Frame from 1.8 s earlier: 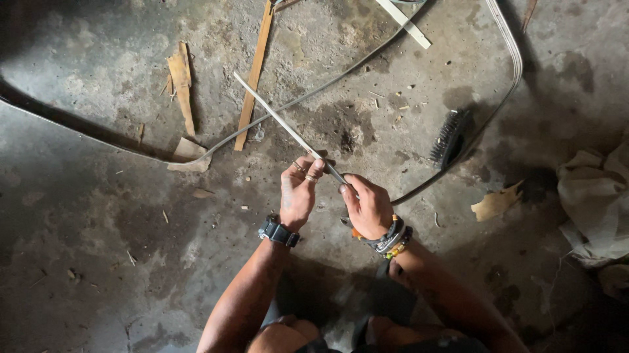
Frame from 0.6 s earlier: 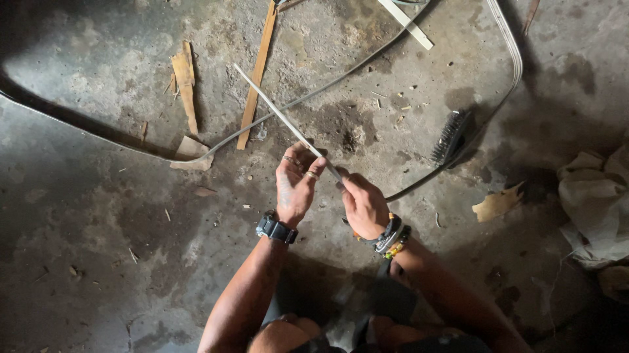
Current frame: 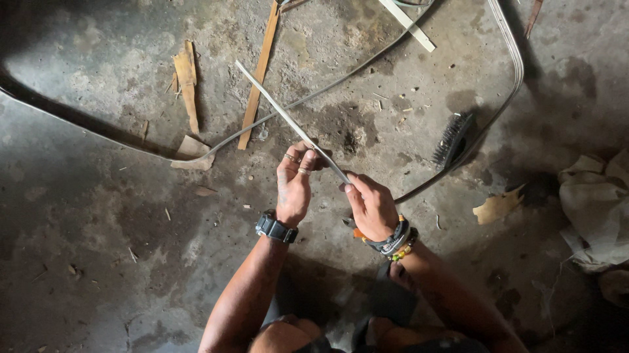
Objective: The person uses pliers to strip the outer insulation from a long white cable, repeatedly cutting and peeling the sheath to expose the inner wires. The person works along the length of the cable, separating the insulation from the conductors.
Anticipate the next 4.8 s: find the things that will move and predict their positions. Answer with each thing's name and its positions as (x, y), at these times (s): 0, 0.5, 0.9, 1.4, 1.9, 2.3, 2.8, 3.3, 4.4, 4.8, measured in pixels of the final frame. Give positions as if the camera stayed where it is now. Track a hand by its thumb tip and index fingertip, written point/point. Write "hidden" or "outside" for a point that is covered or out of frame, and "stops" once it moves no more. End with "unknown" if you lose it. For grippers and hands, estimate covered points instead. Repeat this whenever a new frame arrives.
long white flat cable: (334, 168) (333, 171) (336, 171) (336, 199) (313, 208) (345, 209) (416, 206) (343, 113) (239, 175) (239, 183)
orange-handled pliers: (357, 232) (357, 233) (358, 234) (361, 225) (369, 233) (369, 233) (369, 233) (369, 233) (378, 222) (364, 165)
left hand: (312, 154)/(316, 146) (308, 153)/(315, 148) (322, 160)/(318, 146) (286, 154)/(278, 139) (247, 170)/(253, 167) (253, 164)/(264, 165) (363, 192)/(348, 164) (306, 156)/(299, 178) (245, 186)/(280, 180) (250, 187)/(281, 185)
right hand: (349, 185)/(344, 175) (347, 188)/(344, 178) (349, 186)/(345, 178) (355, 230)/(358, 220) (374, 214)/(383, 201) (424, 177)/(425, 178) outside/(568, 196) (401, 154)/(398, 144) (380, 234)/(389, 221) (367, 183)/(371, 160)

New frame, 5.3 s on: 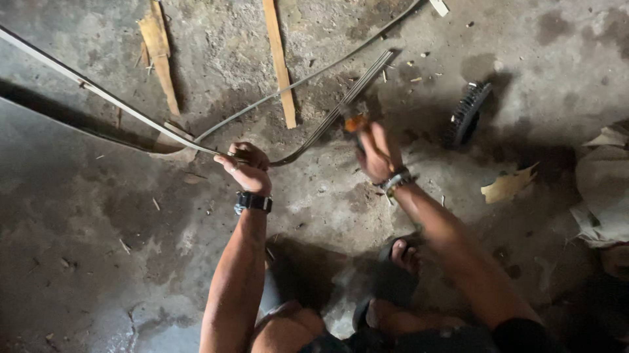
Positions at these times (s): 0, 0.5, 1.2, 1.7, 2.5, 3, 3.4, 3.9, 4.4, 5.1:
long white flat cable: (211, 152) (201, 147) (202, 148) (196, 148) (195, 146) (209, 153) (218, 156) (223, 164) (229, 174) (231, 175)
orange-handled pliers: (356, 125) (352, 118) (366, 125) (355, 128) (367, 120) (366, 118) (357, 124) (357, 120) (369, 111) (366, 121)
left hand: (212, 158)/(246, 152) (207, 152)/(240, 148) (204, 156)/(239, 153) (199, 154)/(233, 153) (198, 151)/(233, 152) (210, 159)/(246, 158) (226, 166)/(259, 160) (232, 172)/(266, 162) (248, 169)/(274, 167) (252, 164)/(273, 168)
right hand: (357, 143)/(360, 123) (356, 145)/(359, 119) (364, 151)/(378, 127) (363, 148)/(363, 129) (365, 142)/(370, 122) (368, 139)/(373, 118) (361, 156)/(361, 122) (359, 150)/(366, 113) (360, 145)/(371, 112) (363, 145)/(377, 113)

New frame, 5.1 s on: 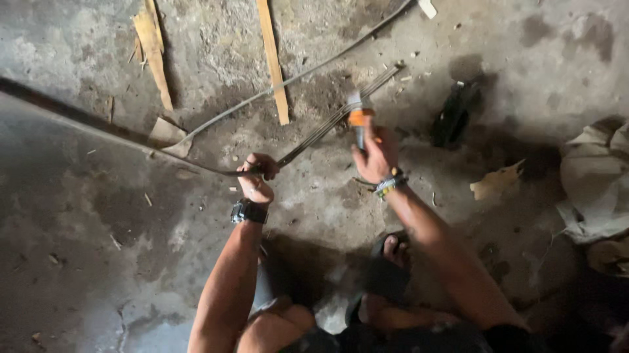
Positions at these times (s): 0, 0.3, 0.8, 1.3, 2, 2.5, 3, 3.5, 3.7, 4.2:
long white flat cable: (224, 173) (223, 168) (222, 166) (218, 165) (220, 168) (221, 158) (223, 164) (221, 164) (220, 164) (207, 159)
orange-handled pliers: (358, 118) (366, 124) (356, 136) (357, 135) (355, 136) (353, 136) (369, 135) (372, 133) (364, 130) (377, 135)
left hand: (245, 162)/(267, 166) (247, 157)/(266, 161) (243, 157)/(265, 160) (230, 164)/(259, 160) (228, 159)/(260, 159) (236, 157)/(263, 162) (252, 156)/(270, 162) (236, 164)/(269, 166) (235, 162)/(265, 164) (208, 165)/(248, 159)
right hand: (356, 142)/(368, 110) (353, 152)/(364, 123) (359, 160)/(365, 129) (357, 155)/(370, 130) (357, 156)/(361, 128) (354, 158)/(351, 134) (368, 155)/(377, 129) (360, 157)/(379, 130) (360, 157)/(375, 128) (367, 162)/(390, 128)

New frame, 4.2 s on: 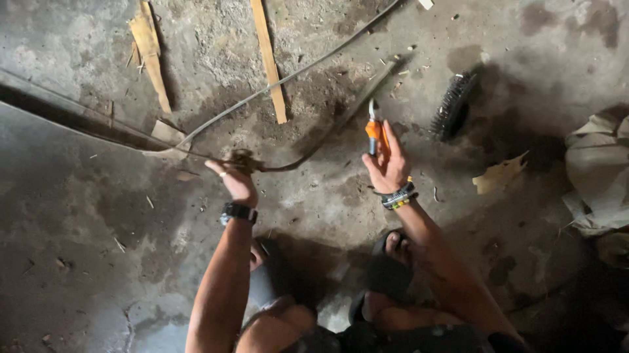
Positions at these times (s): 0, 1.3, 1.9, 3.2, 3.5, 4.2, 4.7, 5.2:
long white flat cable: (204, 156) (216, 185) (211, 192) (202, 196) (209, 187) (202, 187) (209, 200) (209, 193)
orange-handled pliers: (374, 129) (333, 156) (343, 158) (358, 146) (359, 145) (362, 136) (358, 134) (351, 145)
left hand: (205, 162)/(246, 156) (311, 150)/(312, 134) (318, 166)/(330, 144) (320, 167)/(332, 157) (333, 160)/(340, 144) (315, 161)/(328, 148) (326, 154)/(332, 147) (336, 155)/(341, 134)
right hand: (365, 157)/(388, 123) (339, 183)/(324, 165) (336, 182)/(333, 174) (362, 153)/(360, 141) (350, 162)/(356, 139) (365, 146)/(369, 133) (358, 148)/(359, 139) (337, 168)/(342, 150)

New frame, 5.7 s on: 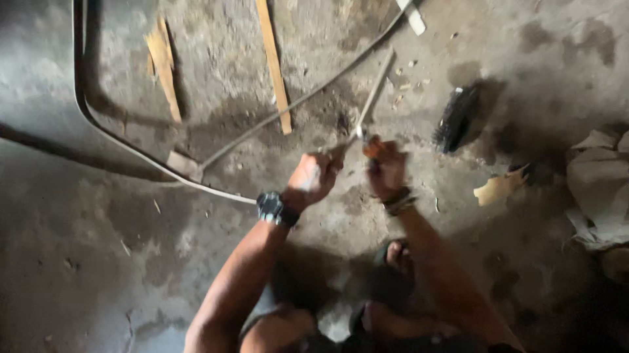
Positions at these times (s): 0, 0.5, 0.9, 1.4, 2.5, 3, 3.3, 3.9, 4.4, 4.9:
long white flat cable: (214, 192) (216, 205) (217, 207) (214, 205) (214, 204) (211, 202) (210, 201) (197, 204) (254, 161) (250, 162)
orange-handled pliers: (371, 148) (383, 157) (380, 160) (376, 159) (368, 164) (384, 159) (378, 159) (351, 201) (357, 199) (363, 200)
left hand: (331, 172)/(342, 160) (341, 181)/(352, 168) (356, 171)/(364, 153) (354, 171)/(359, 154) (353, 167)/(359, 153) (353, 179)/(361, 162) (349, 174)/(359, 156) (311, 196)/(335, 177) (320, 177)/(329, 171) (320, 177)/(327, 171)
right hand: (382, 152)/(378, 153) (377, 168)/(376, 160) (366, 165)/(371, 159) (369, 171)/(368, 160) (355, 176)/(366, 162) (379, 157)/(379, 153) (363, 178)/(372, 165) (360, 233)/(340, 210) (357, 223)/(350, 207) (364, 219)/(362, 216)

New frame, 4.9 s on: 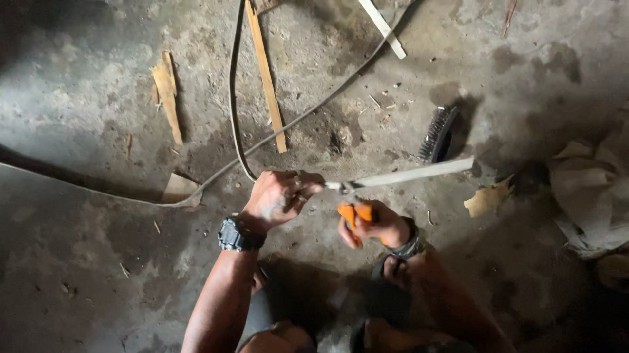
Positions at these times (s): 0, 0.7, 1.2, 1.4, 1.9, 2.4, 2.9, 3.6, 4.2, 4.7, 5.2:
long white flat cable: (249, 174) (253, 166) (255, 163) (254, 164) (254, 158) (249, 164) (264, 178) (264, 163) (271, 171) (276, 168) (278, 169)
orange-handled pliers: (354, 210) (360, 209) (356, 204) (355, 207) (343, 202) (353, 210) (347, 215) (360, 215) (352, 209) stops
left hand: (313, 188)/(319, 182) (320, 184)/(323, 177) (319, 182)/(321, 180) (318, 182)/(321, 181) (309, 178)/(310, 178) (313, 181)/(317, 178) (317, 191)/(313, 196) (329, 177)/(328, 174) (339, 184)/(339, 177) (342, 182)/(341, 178) (343, 182)/(345, 178)
right hand: (355, 228)/(354, 225) (355, 230)/(352, 227) (349, 226)/(353, 224) (358, 233)/(358, 231) (336, 220)/(333, 213) (354, 229)/(345, 222) (354, 232)/(357, 220) (382, 246)/(358, 230) (377, 183)/(357, 188) (373, 185)/(362, 189) (377, 186)/(365, 188)

